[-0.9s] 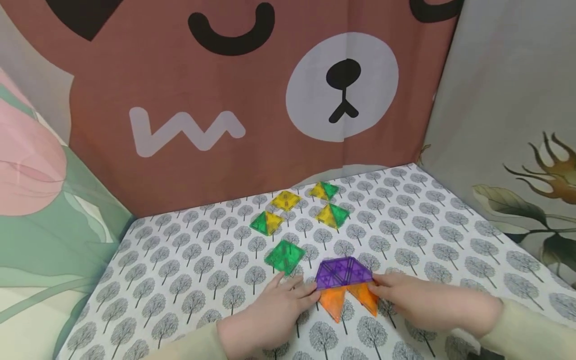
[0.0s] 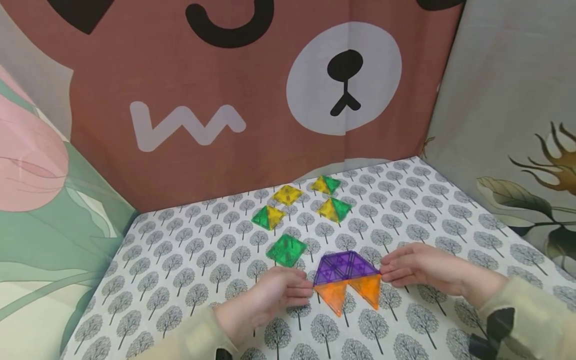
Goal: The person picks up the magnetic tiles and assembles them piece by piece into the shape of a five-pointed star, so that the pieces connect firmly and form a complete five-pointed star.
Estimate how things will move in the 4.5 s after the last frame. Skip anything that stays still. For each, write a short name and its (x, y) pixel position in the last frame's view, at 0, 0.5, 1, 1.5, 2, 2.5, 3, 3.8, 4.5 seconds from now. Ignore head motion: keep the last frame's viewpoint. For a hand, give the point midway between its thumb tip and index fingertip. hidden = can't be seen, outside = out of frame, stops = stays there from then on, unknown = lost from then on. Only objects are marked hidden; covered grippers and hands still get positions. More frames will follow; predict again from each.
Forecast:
right hand: (388, 265) (388, 266) (384, 269) (379, 272) (373, 275) stops

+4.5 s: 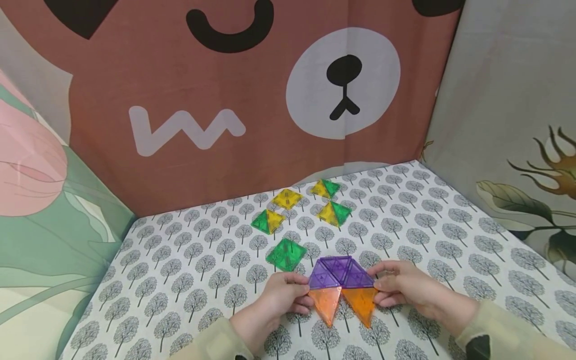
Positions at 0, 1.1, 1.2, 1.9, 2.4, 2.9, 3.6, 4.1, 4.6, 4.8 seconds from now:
left hand: (313, 288) (313, 288) (313, 288) (315, 290) (317, 293) (316, 292) (312, 293) (281, 271) (261, 260) (262, 258)
right hand: (372, 281) (368, 282) (367, 282) (367, 282) (367, 283) (369, 285) (370, 285) (360, 253) (322, 243) (315, 242)

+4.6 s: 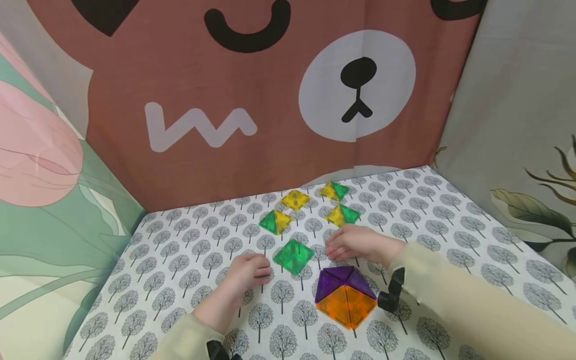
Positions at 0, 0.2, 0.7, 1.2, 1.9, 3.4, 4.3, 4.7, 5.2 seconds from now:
green diamond tile pair: (293, 257) (293, 257) (293, 257) (294, 257) (297, 261) (338, 259) stops
left hand: (268, 260) (270, 258) (271, 257) (272, 256) (281, 260) (321, 259) (323, 264) stops
right hand: (330, 245) (323, 244) (319, 243) (319, 244) (319, 249) (357, 254) (357, 259) (356, 260) (354, 263)

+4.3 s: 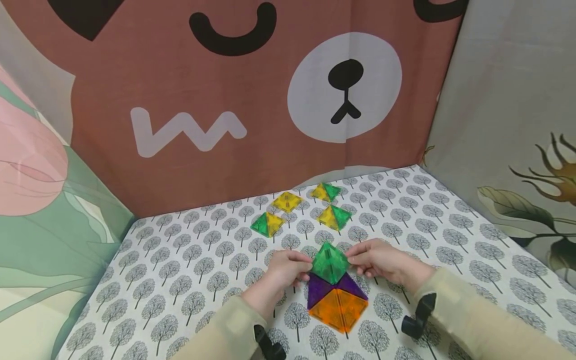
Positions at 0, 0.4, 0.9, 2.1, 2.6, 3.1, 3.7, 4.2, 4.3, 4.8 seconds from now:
purple and orange tile assembly: (337, 297) (337, 297) (337, 297) (338, 297) (336, 296) (331, 293) stops
green diamond tile pair: (329, 263) (329, 264) (329, 263) (328, 265) (326, 265) (314, 266) (301, 279) stops
left hand: (314, 265) (315, 265) (315, 266) (312, 267) (309, 268) (298, 274) (289, 300) (259, 271) (252, 262) (246, 231)
right hand: (349, 260) (348, 261) (345, 263) (365, 268) (383, 277) (380, 260) (357, 245) (353, 241) (348, 239) (311, 218)

